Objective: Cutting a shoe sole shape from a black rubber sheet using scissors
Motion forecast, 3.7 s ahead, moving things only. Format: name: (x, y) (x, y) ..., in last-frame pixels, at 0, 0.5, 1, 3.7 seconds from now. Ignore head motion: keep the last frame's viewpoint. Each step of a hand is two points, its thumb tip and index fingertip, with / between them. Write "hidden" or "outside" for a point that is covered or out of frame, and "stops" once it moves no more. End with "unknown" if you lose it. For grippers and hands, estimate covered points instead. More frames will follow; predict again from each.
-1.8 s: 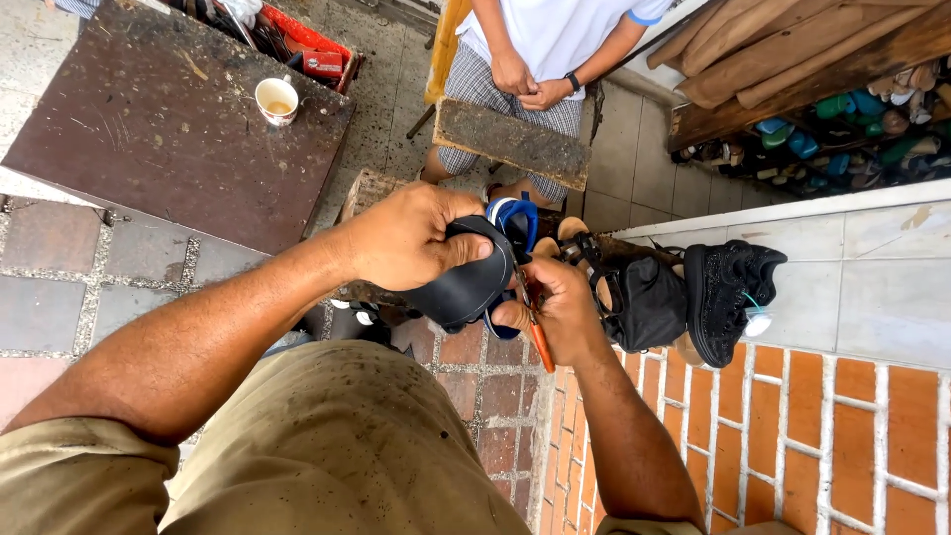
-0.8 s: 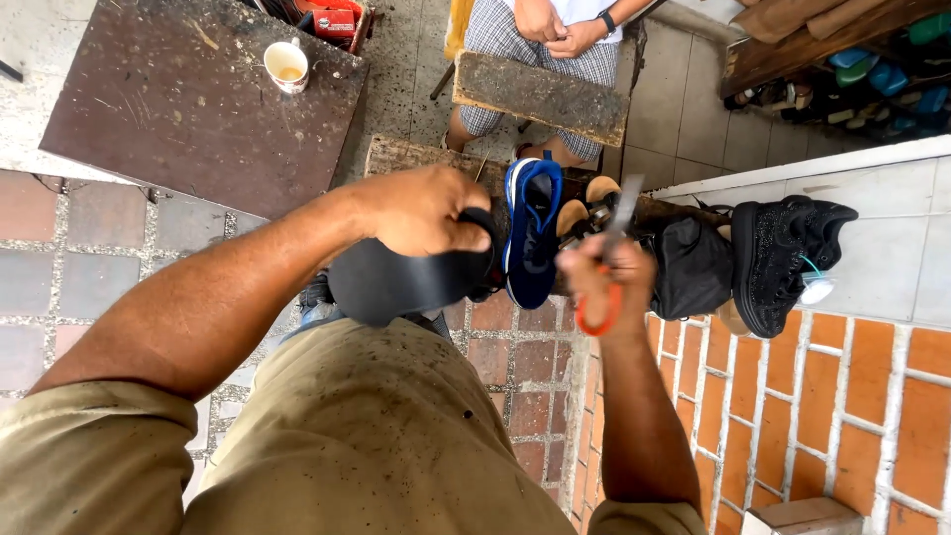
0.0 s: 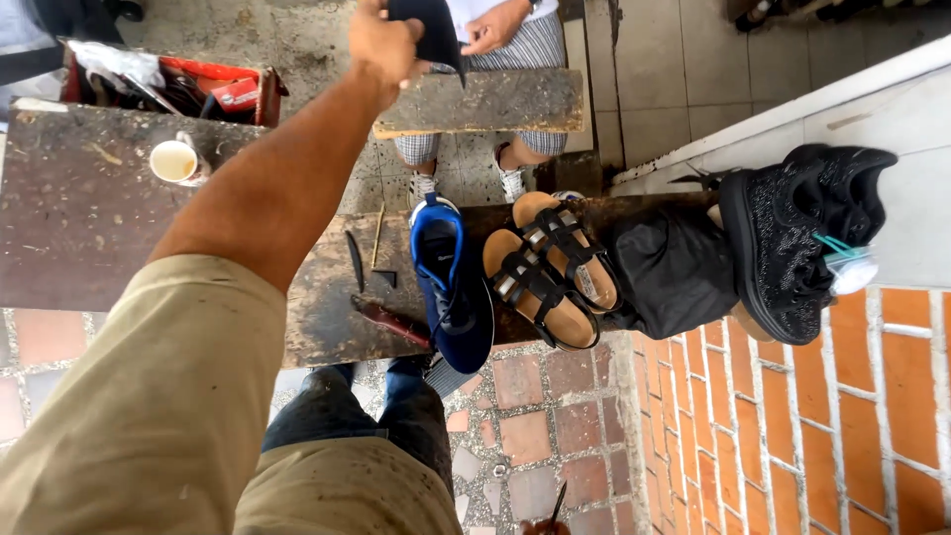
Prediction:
orange-handled scissors: (556, 516) (524, 485) (514, 482) hidden
black rubber sole cutout: (431, 30) (468, 38) stops
left hand: (413, 30)/(401, 10) (369, 170)/(341, 140) (319, 464)/(327, 446) (250, 521)/(274, 483)
right hand: (524, 508)/(536, 516) (503, 484)/(512, 486) (493, 478)/(502, 484) (290, 534)/outside

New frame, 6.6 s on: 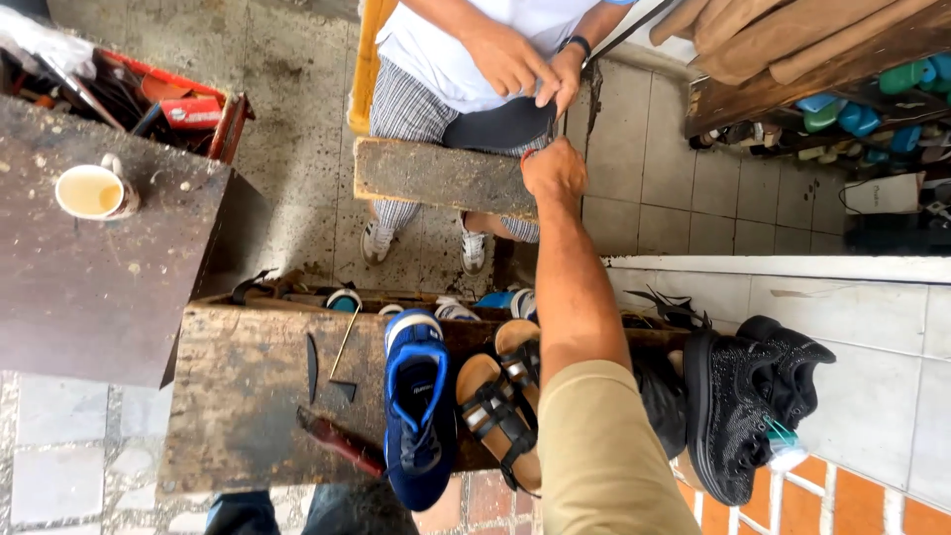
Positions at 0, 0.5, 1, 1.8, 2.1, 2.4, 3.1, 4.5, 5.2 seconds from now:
orange-handled scissors: (542, 144) (581, 217) (639, 329) outside outside outside outside outside outside
right hand: (530, 158)/(549, 149) (714, 230)/(723, 224) (649, 331)/(661, 307) outside outside outside outside outside outside

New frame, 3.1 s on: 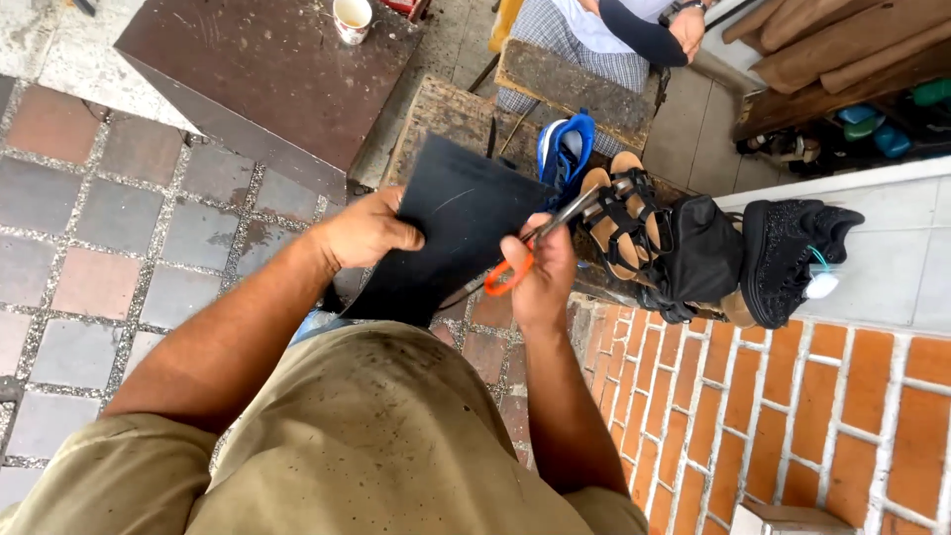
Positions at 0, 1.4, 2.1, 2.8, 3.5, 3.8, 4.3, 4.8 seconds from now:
orange-handled scissors: (532, 242) (464, 269) (299, 257) (329, 315) (524, 411) (437, 357) (628, 317) (548, 328)
black rubber sheet with traced outline: (446, 230) (174, 161) outside (155, 233) (489, 290) (584, 274) (533, 247) (516, 254)
thin black rubber offcut strip: (464, 294) hidden hidden (239, 255) (386, 263) (478, 268) hidden hidden
left hand: (431, 250)/(451, 216) (163, 170)/(150, 165) outside (128, 238)/(132, 229) (485, 271)/(485, 264) (562, 270)/(565, 263) (522, 238)/(518, 231) (513, 241)/(517, 227)
right hand: (507, 243)/(527, 223) (447, 269)/(446, 259) (277, 271)/(296, 254) (301, 314)/(321, 295) (504, 395)/(519, 353) (435, 368)/(459, 332) (609, 320)/(620, 288) (536, 313)/(524, 305)

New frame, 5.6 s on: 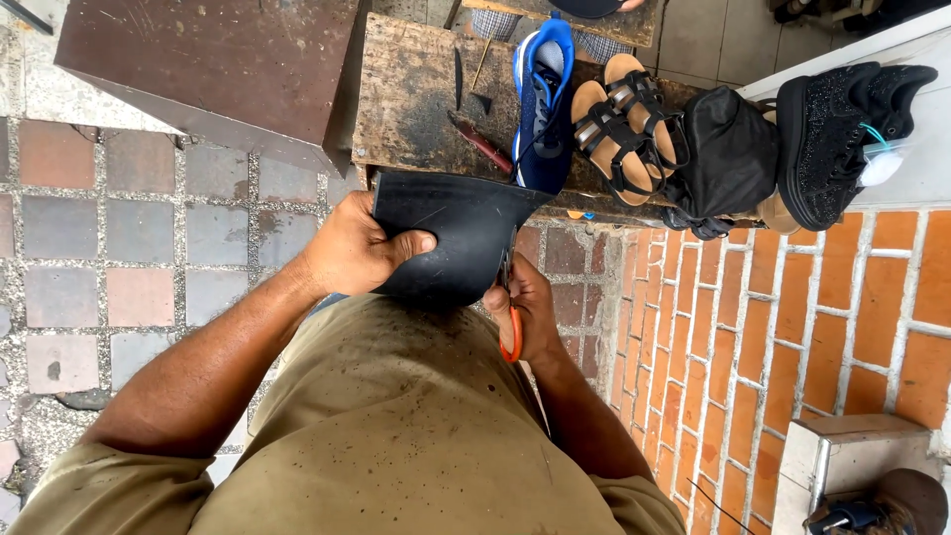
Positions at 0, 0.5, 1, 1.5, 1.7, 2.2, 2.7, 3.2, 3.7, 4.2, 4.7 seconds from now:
orange-handled scissors: (510, 296) (509, 293) (510, 288) (513, 295) (512, 297) (517, 301) (509, 308) (524, 315) (516, 328) (512, 299) (515, 310)
black rubber sheet with traced outline: (450, 238) (448, 240) (441, 234) (440, 242) (434, 245) (417, 250) (404, 257) (430, 238) (374, 252) (382, 198) (375, 202)
left hand: (434, 234)/(437, 215) (437, 240)/(441, 223) (432, 241)/(438, 225) (420, 248)/(423, 232) (415, 252)/(419, 239) (407, 256)/(402, 245) (408, 261)/(395, 245) (360, 281)/(377, 257) (323, 274)/(351, 272) (454, 239)/(433, 215) (442, 256)/(439, 237)
right hand: (486, 284)/(481, 276) (481, 282)/(478, 274) (477, 289)/(485, 286) (482, 290)/(491, 282) (475, 298)/(489, 287) (476, 311)/(490, 299) (469, 320)/(485, 305) (488, 314)/(497, 313) (483, 313)/(487, 308) (481, 275)/(482, 271) (480, 297)/(485, 291)

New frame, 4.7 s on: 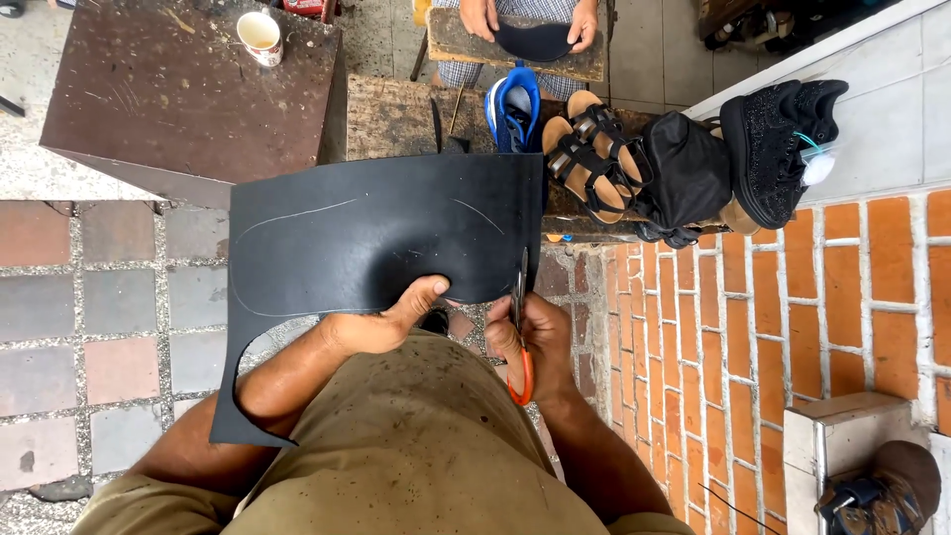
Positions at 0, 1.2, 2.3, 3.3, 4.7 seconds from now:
orange-handled scissors: (520, 330) (530, 337) (520, 342) (506, 339) (500, 321)
black rubber sheet with traced outline: (383, 245) (399, 243) (401, 249) (379, 221) (390, 216)
left hand: (449, 288)/(444, 271) (438, 296)/(452, 289) (429, 313)/(447, 295) (432, 288)/(435, 274) (428, 282)/(438, 269)
right hand: (487, 321)/(490, 316) (491, 341)/(497, 328) (486, 346)/(492, 339) (472, 329)/(481, 332) (469, 322)/(477, 308)

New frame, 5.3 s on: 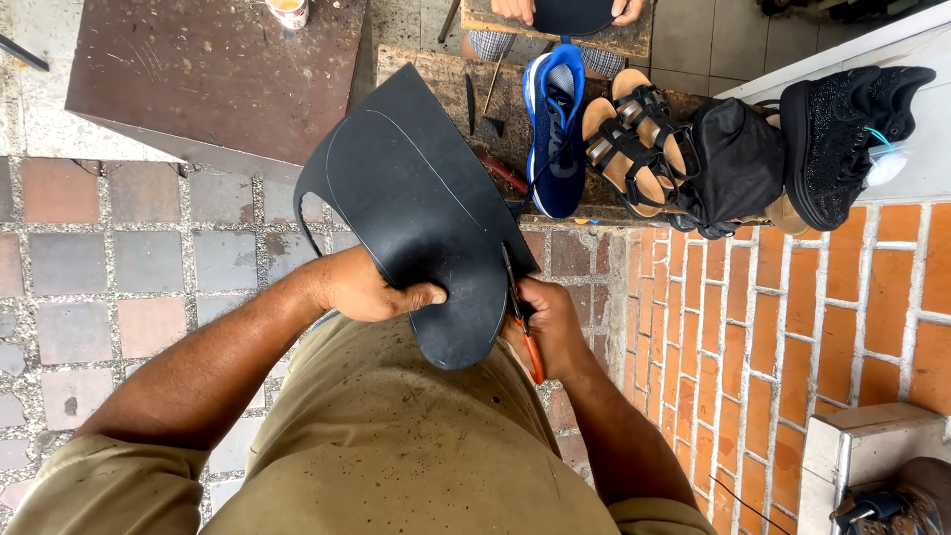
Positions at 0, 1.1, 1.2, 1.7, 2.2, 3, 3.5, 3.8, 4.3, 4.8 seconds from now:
orange-handled scissors: (520, 318) (471, 324) (475, 317) (548, 275) (566, 219) (537, 159) (548, 163) (563, 200) (552, 248) (568, 264)
black rubber sheet with traced outline: (416, 208) (389, 203) (407, 223) (492, 155) (536, 132) (511, 79) (513, 90) (485, 108) (528, 162) (493, 179)
left hand: (441, 286)/(456, 275) (361, 296)/(404, 251) (379, 274)/(417, 233) (376, 272)/(391, 164) (409, 325)/(506, 248) (467, 83)/(468, 44) (486, 107)/(476, 51) (540, 209)/(569, 154) (523, 205)/(491, 156) (476, 222)/(489, 186)
right hand: (493, 312)/(497, 304) (441, 316)/(457, 320) (449, 309)/(462, 315) (521, 257)/(527, 255) (530, 195)/(537, 192) (507, 123)/(522, 134) (515, 131)/(534, 136) (517, 156)/(531, 160) (499, 204)/(507, 192) (514, 255)/(521, 231)

